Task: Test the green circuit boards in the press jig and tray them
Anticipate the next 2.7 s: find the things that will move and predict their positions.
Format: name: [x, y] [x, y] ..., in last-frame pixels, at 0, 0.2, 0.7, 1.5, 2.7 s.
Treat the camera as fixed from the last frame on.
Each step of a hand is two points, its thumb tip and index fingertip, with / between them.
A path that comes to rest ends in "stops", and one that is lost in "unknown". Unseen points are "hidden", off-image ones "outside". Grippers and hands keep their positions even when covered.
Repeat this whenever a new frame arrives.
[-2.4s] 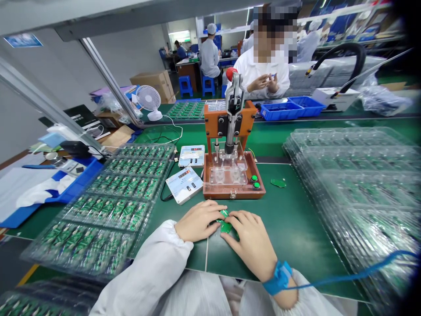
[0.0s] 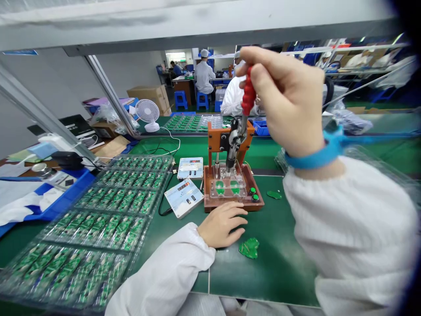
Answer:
red-handled press lever: [249, 90] [248, 124] [239, 149] stops
left hand: [245, 229]/[248, 225] [245, 228]/[249, 225] [245, 226]/[248, 224] [196, 191]/[198, 172] [189, 201]/[188, 173]
right hand: [251, 65]/[236, 54] [257, 124]/[240, 100] [243, 168]/[234, 157] [254, 173]/[239, 163] [251, 174]/[241, 164]

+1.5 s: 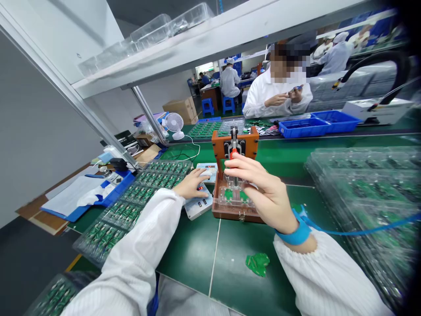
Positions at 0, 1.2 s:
left hand: [208, 196]/[211, 178] [201, 205]/[204, 178]

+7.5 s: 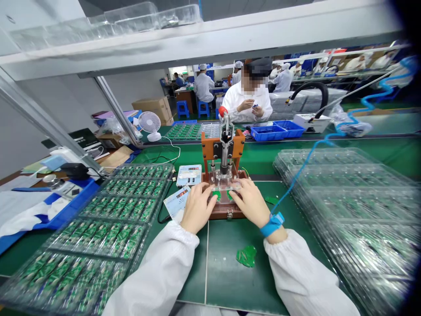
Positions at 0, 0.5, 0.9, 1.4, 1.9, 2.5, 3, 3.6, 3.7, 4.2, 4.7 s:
green circuit board: [216, 195] [229, 225] [349, 275] outside [415, 296] [413, 300] [413, 300] [413, 300] [413, 300] [413, 300] hidden
green circuit board: [231, 195] [239, 227] [364, 272] outside outside outside outside outside outside outside hidden
green circuit board: [244, 258] [244, 258] [244, 258] [244, 258] [244, 258] [243, 258] [248, 259] [245, 260] [244, 259] [216, 197] [216, 194]
green circuit board: [250, 252] [250, 252] [250, 252] [250, 252] [250, 252] [247, 253] [262, 250] [263, 260] [262, 261] [238, 197] [232, 194]
left hand: [214, 195]/[215, 188] [223, 223]/[221, 219] [246, 270]/[249, 265] [244, 267]/[247, 262] [245, 266]/[249, 265] [240, 262]/[241, 258] [243, 256]/[244, 250] [247, 271]/[246, 256] [247, 270]/[248, 257] [215, 204]/[217, 199] [215, 199]/[218, 195]
right hand: [230, 190]/[227, 187] [239, 222]/[236, 220] [359, 278]/[348, 270] outside/[417, 306] [414, 288]/[405, 278] [248, 255]/[240, 244] [265, 243]/[258, 236] [267, 269]/[252, 248] [267, 270]/[252, 251] [238, 205]/[236, 196] [231, 200]/[228, 192]

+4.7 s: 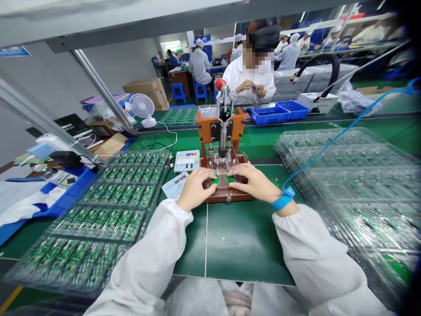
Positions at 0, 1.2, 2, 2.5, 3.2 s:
red-handled press lever: [220, 85] [221, 79] [220, 127] [225, 143] [234, 143]
left hand: [214, 184]/[217, 180] [235, 212]/[238, 213] [237, 212]/[240, 212] [237, 214]/[240, 215] [191, 192]/[190, 166]
right hand: [230, 184]/[227, 176] [220, 51]/[211, 72] [231, 142]/[218, 125] [229, 159]/[222, 141] [236, 157]/[226, 144]

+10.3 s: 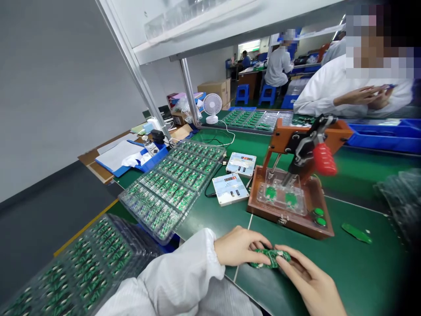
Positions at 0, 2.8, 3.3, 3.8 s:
bunch of green circuit boards: [270, 258] [273, 247] stops
bunch of green circuit boards: hidden [126, 193] [127, 193] [251, 267]
left hand: [274, 269]/[275, 250] [134, 191]/[130, 191] [132, 191]/[129, 191] [253, 275]/[244, 267]

